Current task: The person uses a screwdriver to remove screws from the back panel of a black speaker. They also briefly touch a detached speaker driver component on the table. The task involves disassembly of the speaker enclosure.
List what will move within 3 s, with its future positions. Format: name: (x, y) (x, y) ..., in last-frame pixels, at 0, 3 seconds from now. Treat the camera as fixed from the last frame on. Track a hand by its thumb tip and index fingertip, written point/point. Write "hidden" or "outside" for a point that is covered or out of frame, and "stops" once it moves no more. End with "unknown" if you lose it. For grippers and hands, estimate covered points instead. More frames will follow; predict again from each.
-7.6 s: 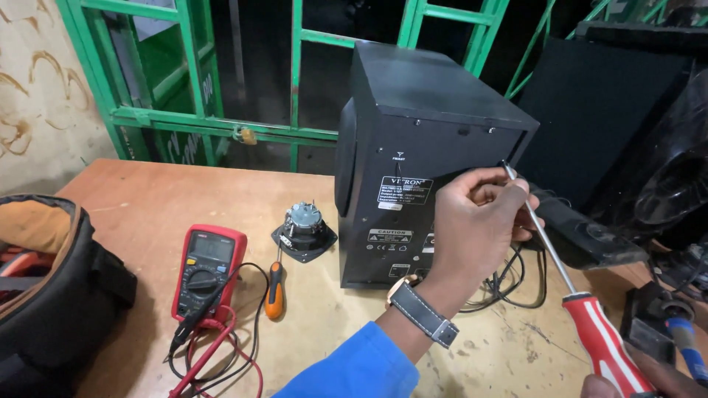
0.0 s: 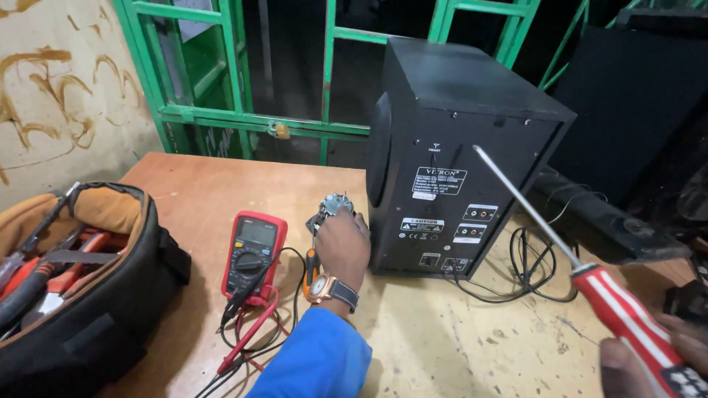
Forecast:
red and white screwdriver: (586, 274) (542, 264)
left hand: (357, 216)/(349, 223) (485, 159)/(489, 178)
right hand: (645, 342)/(657, 324) (559, 387)/(560, 342)

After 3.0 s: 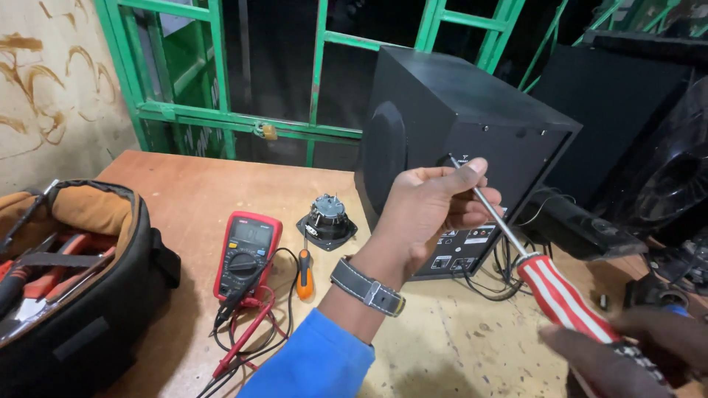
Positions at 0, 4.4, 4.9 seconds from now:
left hand: (484, 164)/(485, 181) (530, 154)/(506, 135) (527, 154)/(507, 135)

